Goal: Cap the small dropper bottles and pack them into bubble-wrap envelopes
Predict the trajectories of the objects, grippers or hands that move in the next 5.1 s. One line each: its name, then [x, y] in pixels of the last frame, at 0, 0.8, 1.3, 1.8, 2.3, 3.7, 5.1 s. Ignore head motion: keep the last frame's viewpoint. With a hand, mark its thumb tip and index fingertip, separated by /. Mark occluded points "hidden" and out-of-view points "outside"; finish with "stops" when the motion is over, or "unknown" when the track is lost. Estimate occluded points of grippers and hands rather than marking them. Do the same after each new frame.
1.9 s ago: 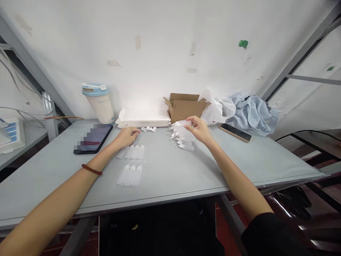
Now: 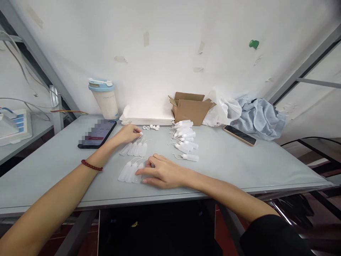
small translucent dropper bottle: [139, 174] [155, 152] [162, 144] [162, 144] [165, 141] [170, 142] [170, 139]
small white bottle cap: [141, 134] [141, 125] [158, 136] [158, 139] [161, 138] [164, 139] [164, 136]
left hand: [142, 134]/[142, 136] [144, 126]/[142, 125] [159, 138]/[160, 136] [161, 140]/[158, 143] [162, 138]/[161, 141] [166, 141]/[166, 145] [167, 140]/[164, 149]
right hand: [144, 182]/[137, 174] [155, 162]/[153, 159] [166, 147]/[161, 147] [167, 147]/[161, 148] [172, 143]/[164, 145] [171, 138]/[174, 139] [171, 135]/[171, 135]

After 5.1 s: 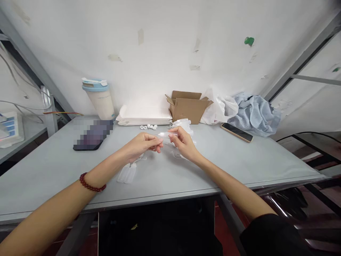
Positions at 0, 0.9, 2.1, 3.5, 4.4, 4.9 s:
small translucent dropper bottle: [168, 138] [168, 141] [181, 137] hidden hidden hidden
small translucent dropper bottle: [130, 174] [130, 174] [130, 174] [130, 174] [130, 174] [148, 160]
small white bottle cap: [161, 135] [163, 141] [173, 137] hidden hidden hidden
left hand: [165, 139]/[162, 149] [165, 141]/[158, 151] [144, 129]/[146, 131] [141, 132]/[141, 134] [148, 127]/[146, 130] [152, 129]/[149, 132]
right hand: [169, 134]/[168, 134] [169, 134]/[173, 144] [177, 137]/[177, 141] [183, 141]/[191, 145] [131, 185]/[130, 175] [148, 164]/[151, 161]

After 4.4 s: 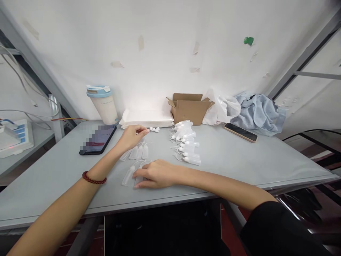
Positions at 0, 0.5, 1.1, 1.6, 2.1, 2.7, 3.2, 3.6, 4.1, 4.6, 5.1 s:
small translucent dropper bottle: [134, 177] [151, 163] [161, 141] [158, 142] [161, 140] stops
small white bottle cap: [148, 130] [150, 130] [151, 131] [156, 136] [156, 137] [157, 138] [157, 139] [157, 138] [157, 140] [160, 138] [160, 140]
left hand: [151, 130]/[149, 133] [154, 132]/[152, 135] [153, 129]/[154, 135] [157, 136]/[159, 136] [159, 137]/[159, 138] [159, 135]/[158, 142] [160, 135]/[157, 144] [160, 136]/[157, 144] [160, 136]/[156, 145] [161, 137]/[160, 142] [162, 138]/[158, 148]
right hand: [135, 189]/[134, 179] [151, 167]/[154, 164] [160, 147]/[157, 147] [161, 150]/[157, 150] [165, 142]/[163, 143] [166, 139]/[166, 137] [165, 137]/[165, 136] [161, 140]/[160, 140] [161, 139]/[159, 141] [163, 136]/[164, 144] [164, 136]/[163, 143]

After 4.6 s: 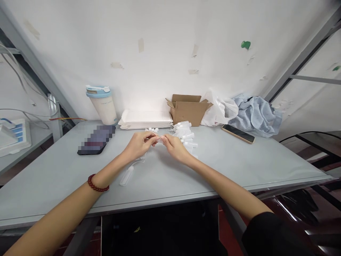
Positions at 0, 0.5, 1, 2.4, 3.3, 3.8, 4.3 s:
small translucent dropper bottle: [161, 139] [161, 140] [165, 141] [171, 134] [179, 143] [182, 145] hidden
small white bottle cap: [159, 139] [159, 140] [159, 140] [165, 132] hidden hidden hidden
left hand: [159, 138]/[159, 142] [160, 139]/[156, 148] [161, 142]/[159, 147] [142, 131]/[143, 133] unknown
right hand: [162, 136]/[163, 145] [162, 137]/[162, 144] [163, 133]/[170, 144] [167, 133]/[167, 135] [183, 145]/[181, 142] [185, 147]/[185, 144] [173, 141]/[175, 141]

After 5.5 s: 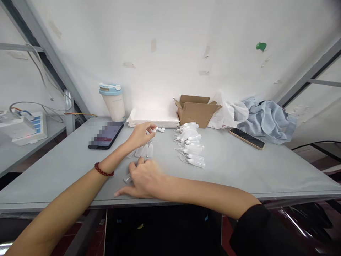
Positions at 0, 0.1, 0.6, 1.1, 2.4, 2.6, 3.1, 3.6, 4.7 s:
small translucent dropper bottle: [128, 178] [127, 179] [150, 158] [169, 142] [169, 143] [169, 143] [170, 143] [171, 143] [171, 140]
small white bottle cap: [155, 131] [154, 130] [155, 130] [159, 131] [165, 141] [165, 142] [166, 142] [168, 142] [167, 139]
left hand: [156, 132]/[157, 129] [156, 132]/[157, 129] [155, 132]/[158, 129] [162, 133]/[162, 129] [167, 140]/[165, 145] [167, 142]/[165, 146] [169, 141]/[165, 145] [170, 142]/[168, 146] [170, 140]/[166, 143]
right hand: [110, 196]/[134, 170] [106, 193]/[133, 171] [132, 182]/[141, 173] [164, 144]/[163, 138] [170, 143]/[166, 135] [171, 143]/[167, 136] [170, 142]/[168, 136] [170, 141]/[169, 136] [171, 140]/[171, 141]

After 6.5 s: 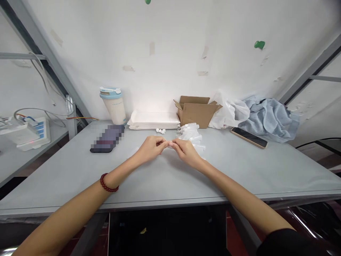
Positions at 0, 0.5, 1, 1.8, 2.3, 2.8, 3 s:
small translucent dropper bottle: [171, 144] [173, 145] [178, 151] [192, 135] [192, 138] hidden hidden
small white bottle cap: [168, 143] [170, 145] [174, 150] [186, 136] hidden hidden hidden
small white bottle cap: hidden hidden [162, 130] [164, 131] [166, 131] [155, 131] [155, 131]
left hand: [171, 142]/[163, 151] [173, 142]/[165, 153] [177, 154]/[168, 157] [162, 132]/[162, 131] [165, 132]/[163, 133] [157, 133]/[155, 134] [156, 132]/[154, 133]
right hand: [170, 142]/[170, 149] [172, 141]/[172, 150] [172, 141]/[182, 151] [188, 137]/[189, 135] [193, 141]/[191, 138] [171, 146]/[171, 148] [154, 151]/[157, 153]

